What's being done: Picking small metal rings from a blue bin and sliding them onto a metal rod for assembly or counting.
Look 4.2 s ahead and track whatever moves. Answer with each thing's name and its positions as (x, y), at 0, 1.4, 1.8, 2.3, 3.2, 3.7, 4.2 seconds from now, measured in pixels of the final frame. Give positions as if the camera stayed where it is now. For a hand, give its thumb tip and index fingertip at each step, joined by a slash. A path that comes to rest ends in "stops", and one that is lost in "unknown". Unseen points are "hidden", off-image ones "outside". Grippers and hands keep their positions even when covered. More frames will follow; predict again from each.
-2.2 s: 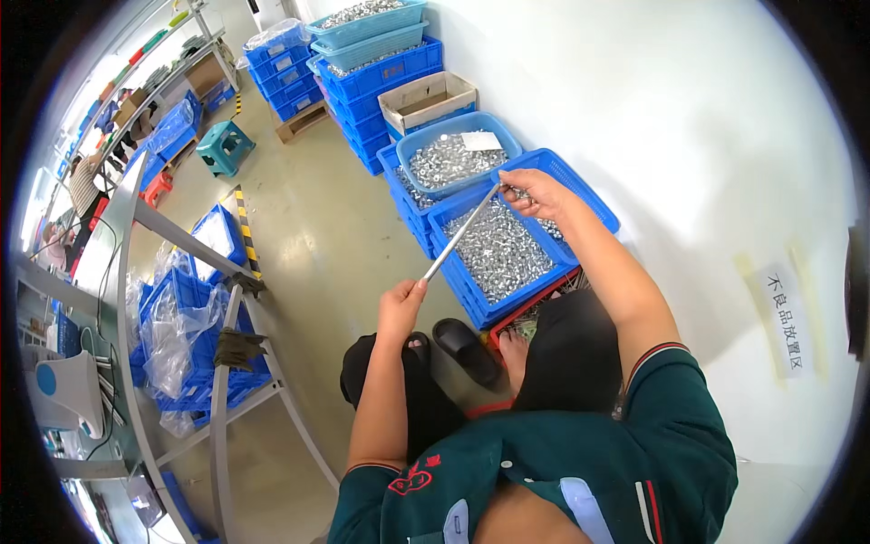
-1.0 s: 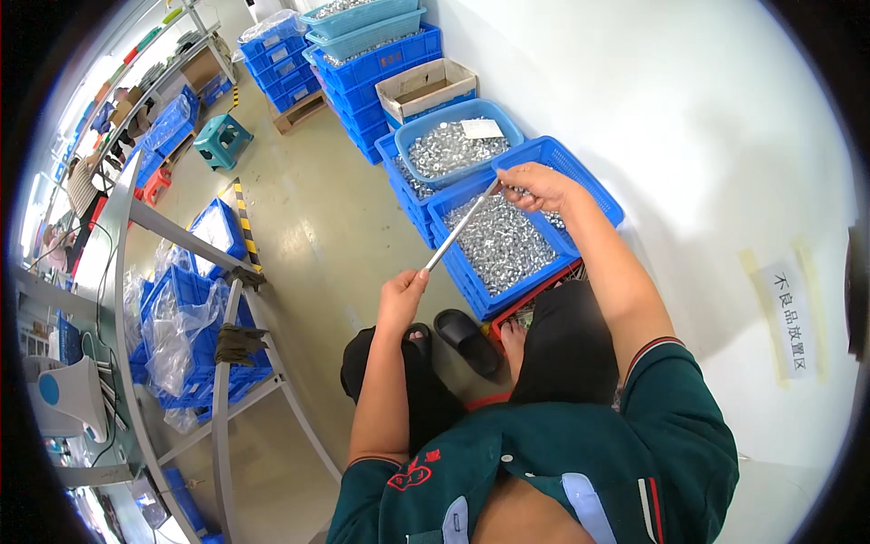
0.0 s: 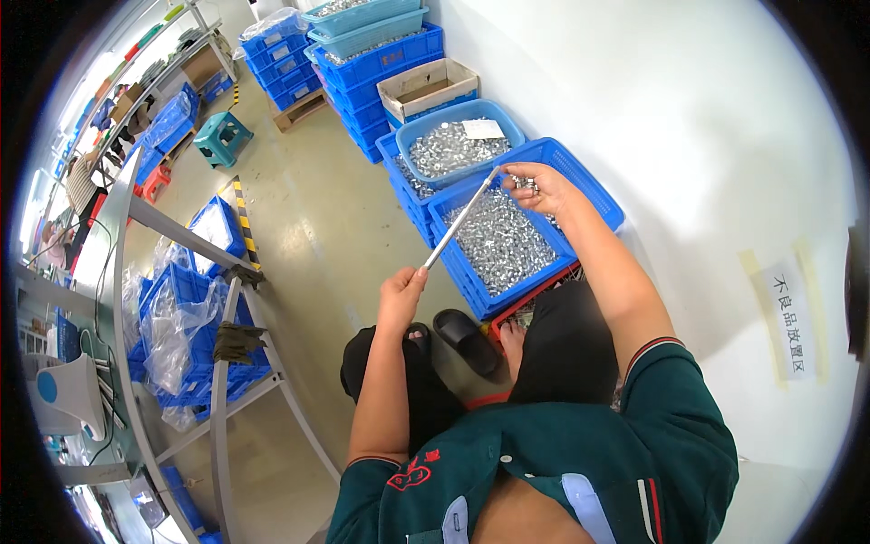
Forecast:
handful of small metal rings: (525, 184) (519, 184) (512, 193) (513, 186) (504, 202) (517, 185) (518, 184)
right hand: (511, 169)/(501, 172) (504, 162)/(497, 169) (488, 172)/(477, 180) (498, 161)/(494, 173) (477, 188)/(481, 197) (501, 165)/(497, 169) (500, 161)/(494, 167)

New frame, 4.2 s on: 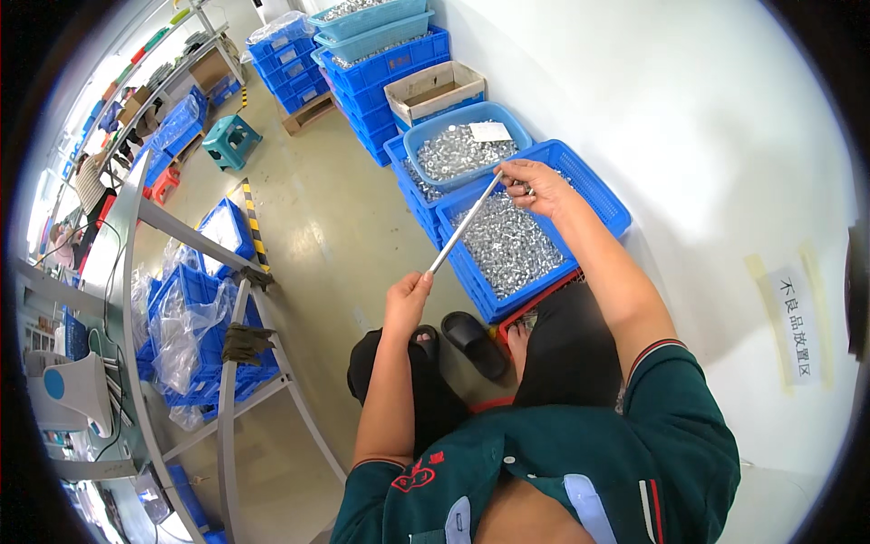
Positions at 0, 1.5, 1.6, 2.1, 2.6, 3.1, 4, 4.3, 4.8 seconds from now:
handful of small metal rings: (523, 188) (527, 183) (528, 184) (524, 189) (502, 204) (525, 186) stops
right hand: (506, 165)/(500, 171) (514, 161)/(505, 164) (513, 160)/(504, 164) (505, 166)/(499, 174) (484, 180)/(477, 191) (511, 156)/(511, 171) (504, 165)/(500, 171) (499, 178)/(501, 182) (501, 161)/(493, 172)

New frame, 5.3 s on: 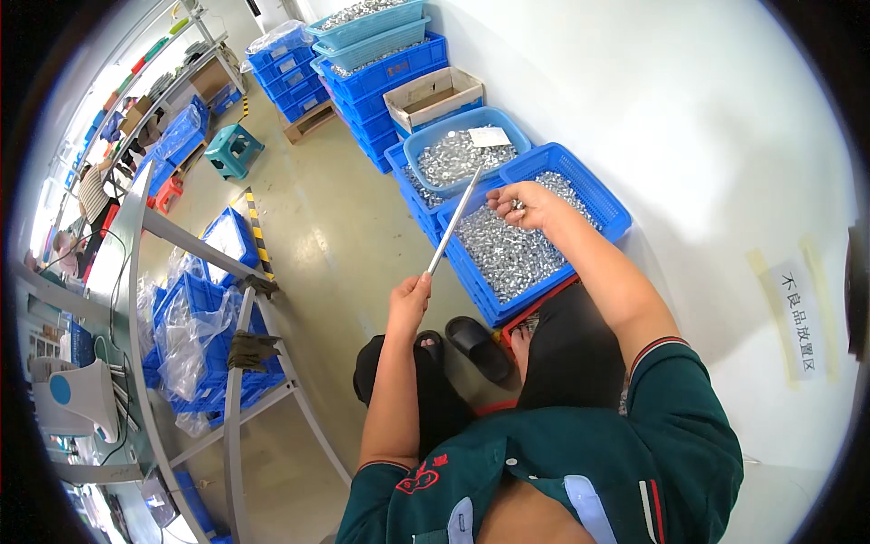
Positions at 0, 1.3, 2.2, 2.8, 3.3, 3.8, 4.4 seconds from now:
right hand: (494, 194)/(489, 196) (501, 166)/(497, 177) (507, 161)/(504, 174) (497, 163)/(500, 181) (498, 164)/(493, 174) (487, 175)/(491, 189) (500, 177)/(494, 183)

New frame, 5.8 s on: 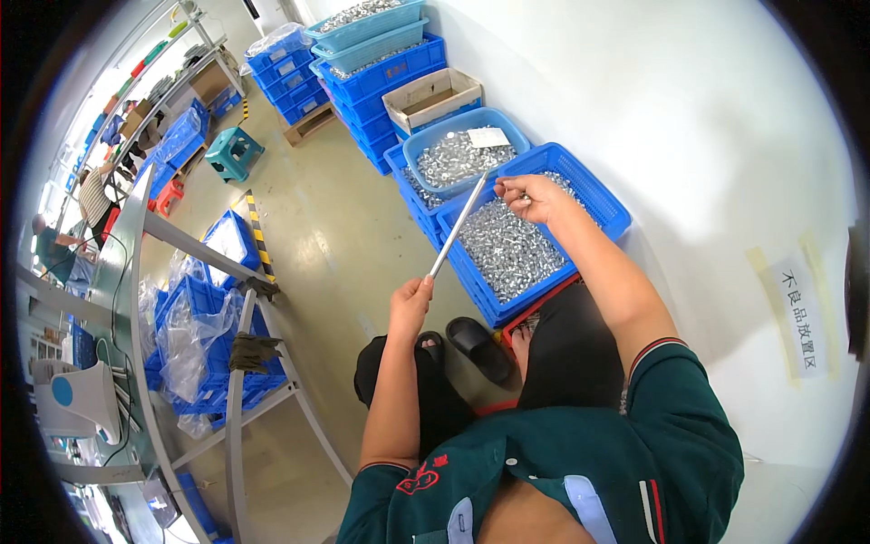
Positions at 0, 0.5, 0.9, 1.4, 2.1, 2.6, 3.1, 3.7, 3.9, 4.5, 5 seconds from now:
thin metal rod: (459, 224) (468, 228) (464, 226) (487, 204) (482, 266) (459, 229) (455, 226) (472, 237) (479, 241) (470, 220) (470, 222)
handful of small metal rings: hidden hidden hidden hidden (545, 199) (527, 207) (525, 199) (532, 193) (532, 195) (519, 208) (530, 185)
left hand: (428, 276)/(427, 297) (433, 279)/(432, 300) (433, 278)/(431, 298) (450, 222)/(467, 254) (449, 290)/(462, 309) (434, 258)/(445, 276) (432, 266)/(439, 284) (439, 283)/(444, 300) (446, 288)/(448, 305) (445, 275)/(449, 293) (440, 276)/(441, 295)
right hand: (504, 178)/(498, 182) (502, 164)/(497, 179) (491, 179)/(489, 193) (487, 250)/(471, 244) (539, 195)/(539, 195) (514, 194)/(511, 195) (513, 189)/(509, 186) (517, 172)/(512, 177) (518, 168)/(513, 178) (495, 194)/(491, 198) (519, 161)/(509, 167)

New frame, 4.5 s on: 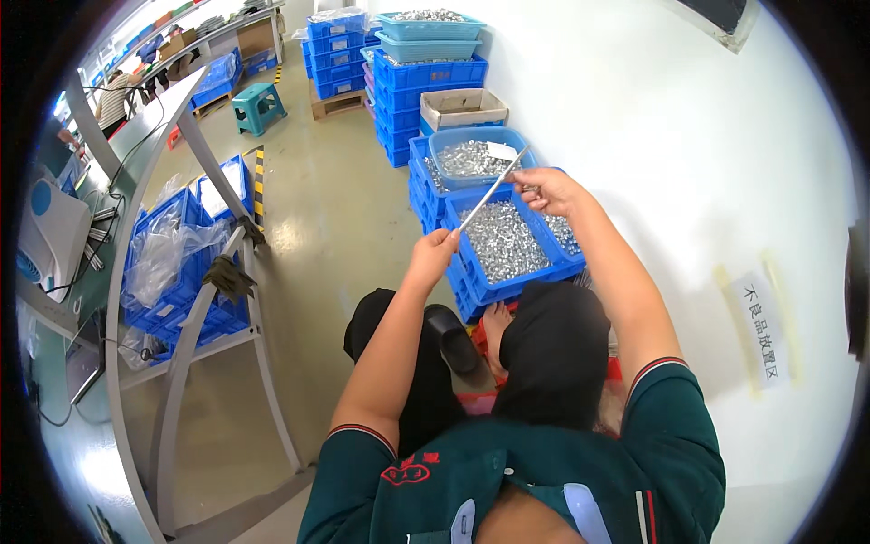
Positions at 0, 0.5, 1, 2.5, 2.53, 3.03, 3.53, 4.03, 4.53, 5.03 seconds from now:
thin metal rod: (492, 190) (487, 198) (481, 204) (486, 206) (486, 206) (482, 191) (478, 182) (474, 182) (479, 191) (477, 195)
handful of small metal rings: (533, 193) (540, 186) (524, 190) (531, 182) (531, 181) (528, 160) (529, 160) (516, 175) (527, 169) (524, 174)
left hand: (458, 232)/(456, 251) (449, 236)/(445, 255) (444, 240)/(439, 257) (446, 239)/(439, 256) (445, 239)/(439, 256) (441, 230)/(437, 248) (437, 217)/(431, 235) stops
right hand: (517, 176)/(511, 181) (535, 165)/(526, 168) (523, 167)/(515, 169) (523, 164)/(521, 174) (521, 164)/(520, 173) (513, 144)/(517, 151) (520, 142)/(515, 148) (510, 162)/(503, 164) (524, 150)/(518, 157) (513, 156)/(515, 166)

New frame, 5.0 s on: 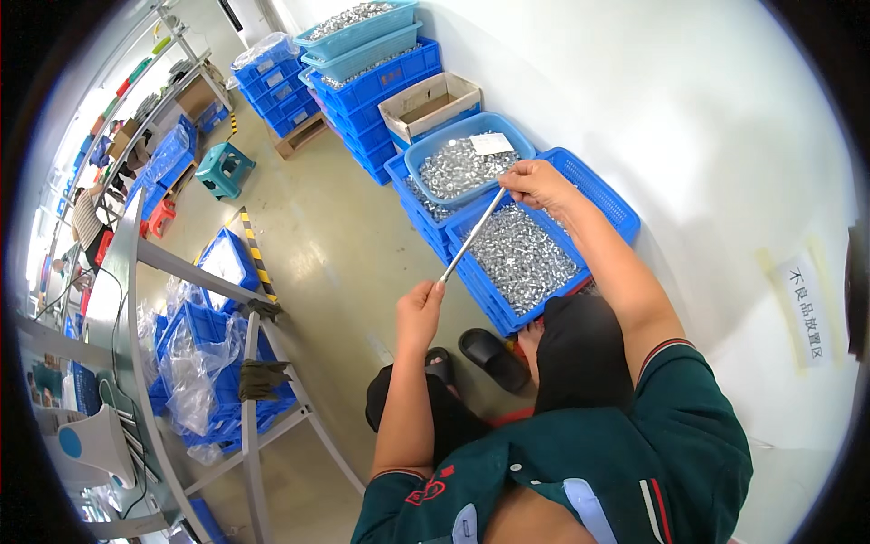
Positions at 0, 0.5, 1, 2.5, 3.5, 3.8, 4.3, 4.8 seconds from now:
thin metal rod: (474, 233) (475, 221) (477, 227) (477, 233) (481, 224) (477, 231) (474, 215) (462, 208)
right hand: (502, 176)/(509, 185) (517, 165)/(512, 172) (512, 164)/(509, 170) (501, 182)/(507, 186) (523, 147)/(518, 168) (503, 166)/(505, 174) (465, 237)/(456, 242) (512, 245)/(512, 235)

